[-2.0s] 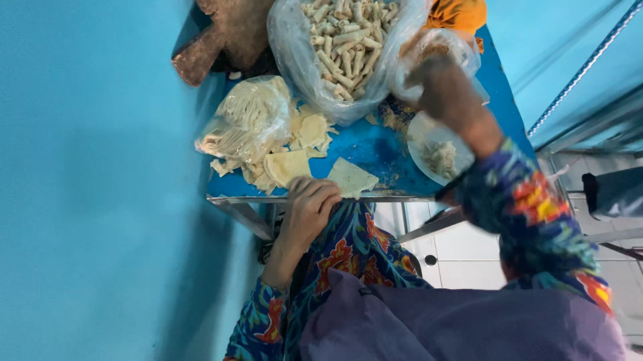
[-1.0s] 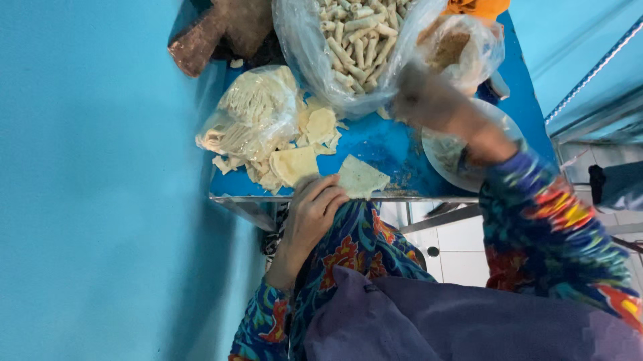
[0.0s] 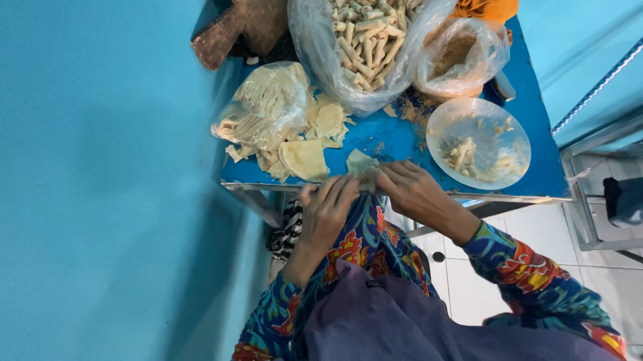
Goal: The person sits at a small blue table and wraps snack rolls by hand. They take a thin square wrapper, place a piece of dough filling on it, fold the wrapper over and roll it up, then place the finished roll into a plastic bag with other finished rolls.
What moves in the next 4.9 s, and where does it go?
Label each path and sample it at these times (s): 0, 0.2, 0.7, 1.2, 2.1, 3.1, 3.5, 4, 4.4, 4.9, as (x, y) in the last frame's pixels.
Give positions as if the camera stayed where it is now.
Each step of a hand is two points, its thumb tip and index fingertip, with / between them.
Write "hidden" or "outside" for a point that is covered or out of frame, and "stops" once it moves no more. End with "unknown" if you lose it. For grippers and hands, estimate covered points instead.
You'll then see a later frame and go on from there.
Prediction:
thin square pastry wrapper: (363, 169) (362, 170) (357, 165) (357, 160) (357, 158) hidden hidden hidden (350, 138) (355, 159)
left hand: (357, 192)/(354, 180) (358, 195)/(356, 184) (354, 176)/(357, 168) (357, 157)/(353, 159) (357, 147)/(355, 121) (285, 137)/(286, 124) (292, 133)/(291, 123) (294, 135)/(289, 122) (338, 125)/(331, 101) (341, 148)/(347, 136)
right hand: (390, 187)/(374, 171) (377, 189)/(364, 168) (364, 175)/(352, 137) (366, 160)/(356, 125) (373, 151)/(364, 111) (299, 130)/(297, 91) (306, 114)/(307, 80) outside (353, 113)/(349, 85) (368, 142)/(362, 118)

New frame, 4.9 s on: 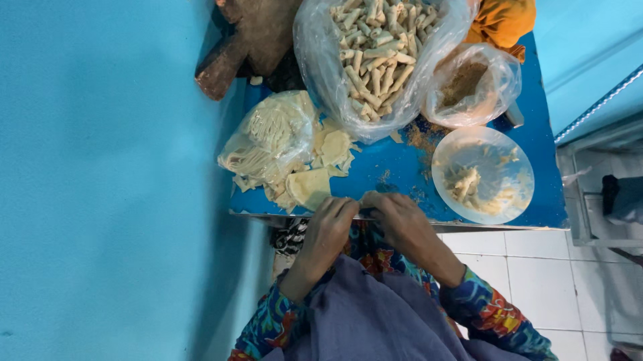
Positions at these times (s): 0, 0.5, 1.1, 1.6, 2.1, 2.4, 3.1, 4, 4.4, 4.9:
thin square pastry wrapper: (361, 211) (363, 195) (392, 60) hidden hidden hidden hidden hidden hidden hidden
thin square pastry wrapper: hidden hidden (310, 194) (304, 181) (316, 176) (311, 182) (329, 186) (371, 199) stops
left hand: (349, 214)/(355, 204) (361, 211)/(352, 182) (307, 211)/(300, 197) (300, 201)/(299, 188) (306, 198)/(292, 185) (306, 195)/(297, 189) (301, 194)/(295, 185) (364, 215)/(364, 206) (374, 216)/(375, 205) (369, 217)/(374, 208)
right hand: (375, 215)/(370, 195) (384, 208)/(373, 176) (387, 90)/(391, 62) (312, 204)/(314, 164) (326, 194)/(329, 154) (322, 193)/(326, 155) (342, 186)/(347, 154) (496, 230)/(487, 193) (520, 227)/(490, 195) (480, 217)/(467, 197)

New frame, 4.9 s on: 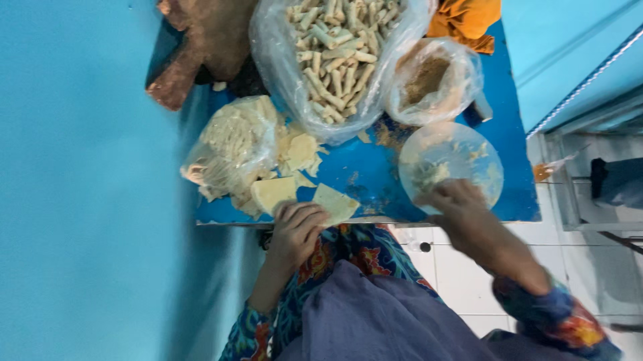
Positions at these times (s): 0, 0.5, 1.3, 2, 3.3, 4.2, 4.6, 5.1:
thin square pastry wrapper: (335, 205) (325, 208) (325, 210) (325, 210) (313, 208) stops
left hand: (322, 225)/(326, 215) (308, 229)/(311, 221) (308, 231)/(310, 224) (300, 231)/(298, 225) (305, 233)/(308, 221) (315, 210)/(311, 212) (305, 223)/(307, 214) (316, 229)/(308, 212)
right hand: (432, 220)/(418, 200) (327, 198)/(307, 177) (412, 98)/(402, 82) (326, 190)/(328, 173) (321, 234)/(307, 201) (323, 208)/(303, 168) (330, 218)/(309, 191) (333, 224)/(312, 198)

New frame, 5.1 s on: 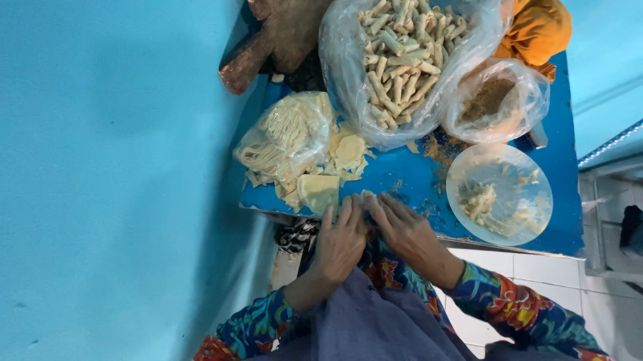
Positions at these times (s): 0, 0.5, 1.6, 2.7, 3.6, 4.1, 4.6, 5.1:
thin square pastry wrapper: (363, 204) (356, 193) (409, 34) stops
thin square pastry wrapper: (320, 192) (320, 192) (323, 191) (324, 187) (376, 211) stops
left hand: (363, 228)/(358, 210) (342, 210)/(329, 181) (311, 201)/(303, 189) (312, 197)/(305, 189) (363, 238)/(358, 219) (365, 229)/(365, 219) (362, 229)/(363, 221) (359, 232)/(360, 224)
right hand: (383, 225)/(370, 195) (383, 210)/(361, 173) (328, 198)/(333, 159) (328, 195)/(337, 162) (413, 220)/(414, 185) (498, 259)/(488, 224) (474, 244)/(466, 220) (383, 209)/(368, 184)

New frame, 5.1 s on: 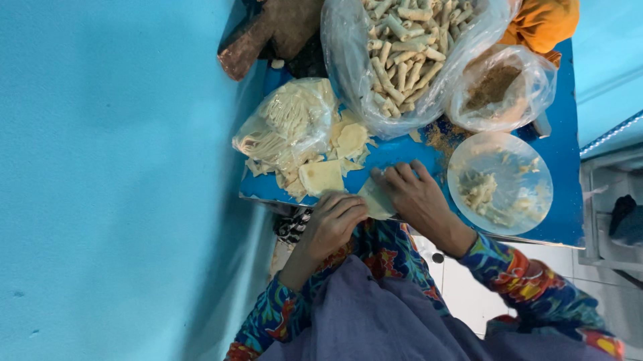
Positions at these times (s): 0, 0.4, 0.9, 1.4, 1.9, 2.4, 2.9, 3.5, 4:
left hand: (363, 218)/(364, 210) (364, 217)/(365, 210) (368, 219)/(370, 209) (366, 218)/(363, 211) (362, 214)/(358, 208) (366, 223)/(368, 209) (361, 209)/(367, 206) (370, 198)/(370, 200) (365, 208)/(370, 198)
right hand: (388, 195)/(373, 170) (405, 207)/(388, 198) (472, 82)/(496, 45) (428, 142)/(438, 118) (399, 222)/(384, 193) (403, 221)/(380, 198) (382, 207)/(382, 162) (383, 201)/(378, 156) (393, 208)/(384, 174)

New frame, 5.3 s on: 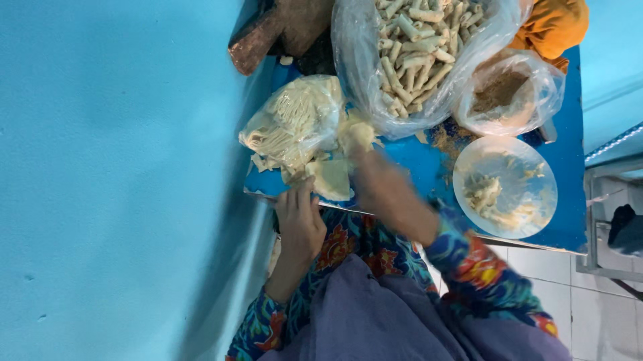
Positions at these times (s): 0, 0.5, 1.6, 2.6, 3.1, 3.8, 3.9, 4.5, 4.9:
thin square pastry wrapper: (330, 178) (323, 172) (399, 160) (392, 196) (390, 200) (380, 199) (384, 199) (390, 202) (390, 202)
left hand: (316, 199)/(311, 179) (318, 188)/(317, 177) (319, 186)/(323, 171) (380, 214)/(380, 203) (376, 217)/(377, 207) stops
right hand: (360, 172)/(357, 132) (330, 185)/(338, 145) (421, 174)/(440, 136) (509, 247)/(506, 218) (412, 217)/(396, 192) (389, 212)/(382, 185) (400, 219)/(394, 197) (481, 102)/(489, 85) (485, 87)/(508, 58)

